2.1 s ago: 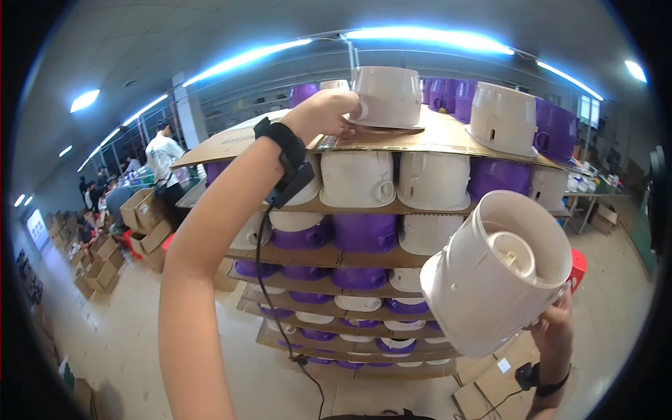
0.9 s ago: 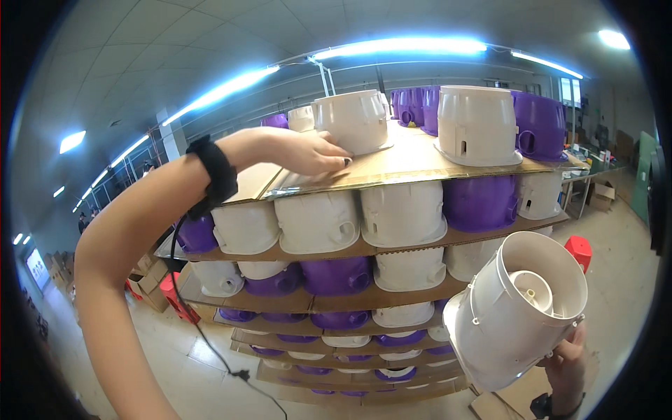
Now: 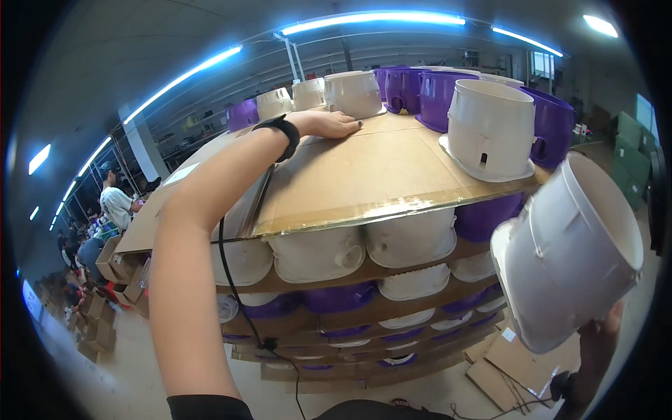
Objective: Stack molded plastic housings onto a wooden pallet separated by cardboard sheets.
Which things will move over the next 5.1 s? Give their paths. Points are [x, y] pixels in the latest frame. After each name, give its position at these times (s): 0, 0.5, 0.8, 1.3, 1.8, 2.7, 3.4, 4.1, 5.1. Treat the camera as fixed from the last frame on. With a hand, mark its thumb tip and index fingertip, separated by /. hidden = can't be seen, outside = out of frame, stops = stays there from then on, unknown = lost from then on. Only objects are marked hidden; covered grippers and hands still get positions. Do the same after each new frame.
white plastic housing: [353, 94] [338, 92] stops
white plastic housing: [567, 254] [400, 114] [385, 108] [379, 109] [375, 108] [374, 98] stops
left hand: [359, 124]/[353, 125] [348, 119]/[345, 119] [321, 142]/[317, 133] [379, 160]/[358, 142] [390, 147]/[361, 149] [394, 131]/[381, 130] [384, 124]/[375, 127] [362, 129]/[372, 121] [379, 146]/[377, 136]
right hand: [607, 298]/[602, 277] [469, 142]/[455, 129] [433, 130]/[420, 123] [409, 130]/[418, 133] [432, 304]/[436, 251] outside [528, 416]/[546, 397] outside/[523, 417] outside/[497, 409]

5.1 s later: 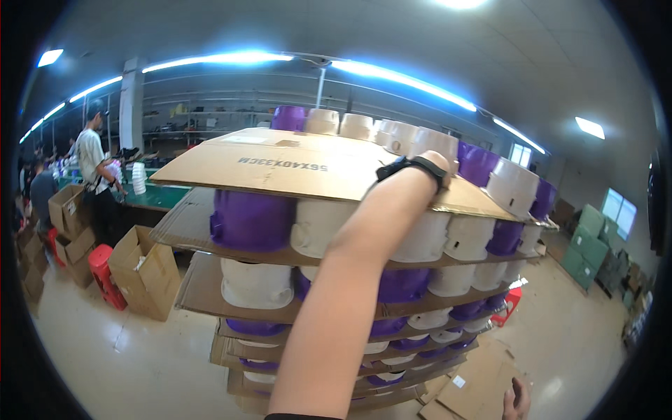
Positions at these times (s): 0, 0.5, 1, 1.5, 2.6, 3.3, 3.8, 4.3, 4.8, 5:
left hand: [443, 182]/[437, 176] [445, 177]/[431, 173] [440, 177]/[430, 172] [442, 177]/[430, 172] [434, 173]/[417, 169] [428, 170]/[412, 165] [416, 99]/[411, 91] [538, 363]/[533, 358] [540, 357]/[543, 354] [542, 340]/[544, 338]
right hand: [509, 391]/[517, 377] [505, 418]/[507, 411] [506, 418]/[509, 411] [496, 416]/[499, 409] [502, 413]/[503, 408] [501, 404]/[502, 400] [504, 412]/[503, 408] [524, 395]/[524, 390] [565, 380]/[563, 378] [559, 369]/[557, 368]

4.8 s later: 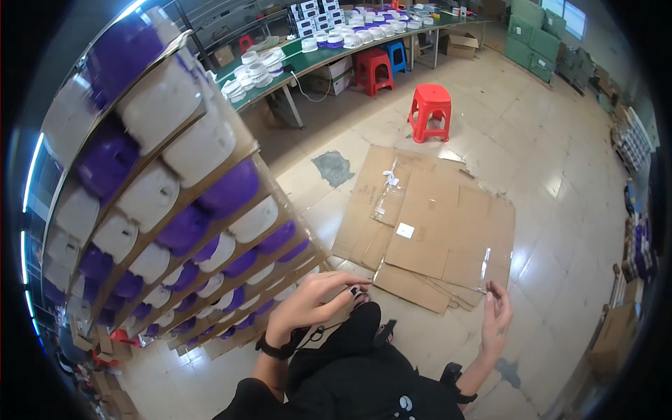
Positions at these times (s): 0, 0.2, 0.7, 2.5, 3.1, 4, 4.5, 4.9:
white plastic housing: hidden hidden [286, 52] [286, 52] [294, 50] [288, 46] [315, 60] [320, 54]
left hand: [350, 294]/[366, 282] [383, 232]/[397, 222] [384, 122]/[392, 118] [292, 36]/[293, 36] [289, 44]/[287, 52] [286, 42]/[283, 47] [310, 55]/[311, 58] [315, 54]/[316, 56]
right hand: [491, 295]/[493, 284] [488, 256]/[487, 249] [464, 120]/[463, 119] [310, 22]/[311, 26] [295, 41]/[300, 45] [292, 38]/[292, 44] [319, 53]/[319, 59] [325, 47]/[330, 50]

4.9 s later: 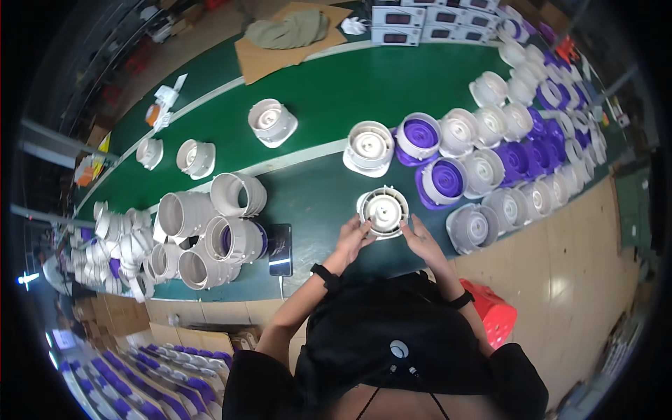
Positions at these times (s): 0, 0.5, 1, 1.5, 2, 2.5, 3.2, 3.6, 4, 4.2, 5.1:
white plastic housing: [383, 212] [400, 197] stops
white plastic housing: [272, 122] [272, 122] [281, 111] [293, 111] [316, 174] [417, 257] [432, 243] stops
white plastic housing: [195, 159] [195, 159] [195, 159] [195, 159] [195, 159] [195, 159] [195, 159] [195, 159] [195, 159] [195, 159] [302, 160]
left hand: [369, 221]/[371, 215] [375, 199]/[373, 202] [263, 106]/[264, 119] [283, 120]/[286, 121] [284, 197]/[289, 186] [394, 260]/[394, 254] [415, 239]/[410, 237] [288, 188]/[292, 183] [197, 53]/[200, 54] [226, 109]/[220, 115] [285, 162]/[286, 160]
right hand: [403, 222]/[416, 214] [393, 213]/[393, 207] [305, 105]/[315, 111] [319, 102]/[319, 108] [351, 183]/[351, 171] [443, 261]/[433, 253] [440, 275]/[438, 273] [339, 216]/[332, 200] [250, 82]/[271, 79] [264, 111]/[279, 115] [320, 151]/[329, 152]

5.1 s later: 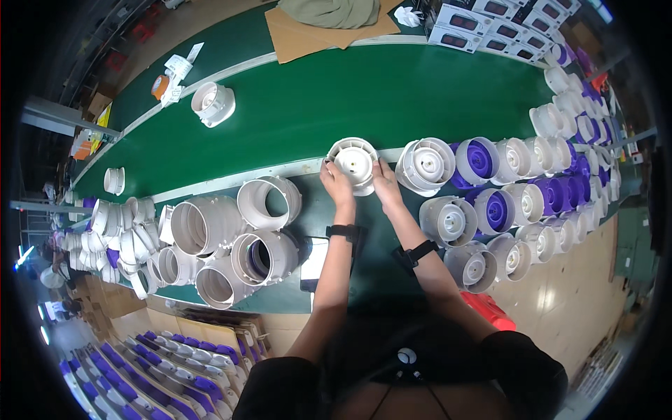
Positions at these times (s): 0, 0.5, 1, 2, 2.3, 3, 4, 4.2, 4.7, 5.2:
white plastic housing: [353, 165] [375, 166] [380, 168] [369, 182] [369, 182] [369, 182] hidden hidden hidden hidden
white plastic housing: [213, 104] [213, 104] [213, 104] [213, 104] [239, 68] [121, 163] outside outside outside outside
left hand: [329, 162]/[327, 158] [352, 159]/[347, 156] [364, 170]/[353, 165] [230, 93]/[224, 111] [246, 86]/[248, 96] [258, 54]/[225, 61] outside outside outside outside
right hand: [377, 159]/[381, 158] [405, 183]/[413, 173] [383, 189]/[390, 175] [270, 68]/[282, 76] [275, 72]/[279, 76] [333, 18]/[324, 18] outside outside outside outside

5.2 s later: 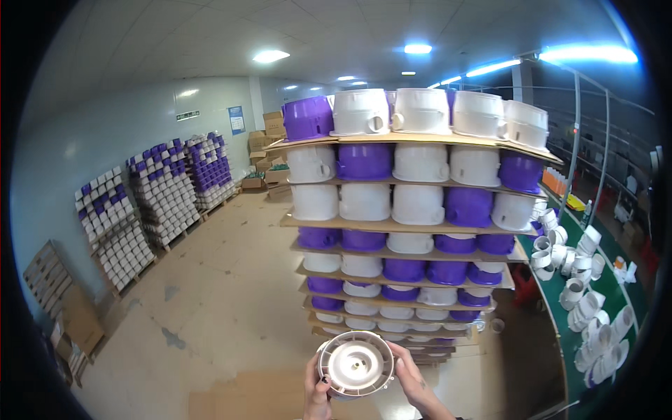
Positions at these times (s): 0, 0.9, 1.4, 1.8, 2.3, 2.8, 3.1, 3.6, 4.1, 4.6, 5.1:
white plastic housing: [357, 364] [231, 235] [264, 191] [287, 151] [325, 100] [328, 105] [329, 106] [350, 103] [359, 103] [343, 103] [343, 103]
left hand: [327, 378]/[323, 351] [215, 244]/[227, 244] [253, 193]/[265, 192] [283, 161]/[294, 163] [322, 94]/[331, 94] [323, 102]/[341, 105] [324, 111]/[343, 111] [345, 114]/[359, 110] [358, 114]/[368, 110] [306, 141]/[308, 129] [252, 240]/[262, 245]
right hand: [394, 360]/[387, 342] [247, 233]/[258, 238] [285, 200]/[288, 201] [279, 163]/[303, 164] [292, 172]/[314, 178] [293, 177]/[312, 185] [295, 184]/[312, 195] [297, 193]/[309, 201] [292, 203]/[303, 213] [279, 222]/[288, 235] [176, 211]/[165, 210]

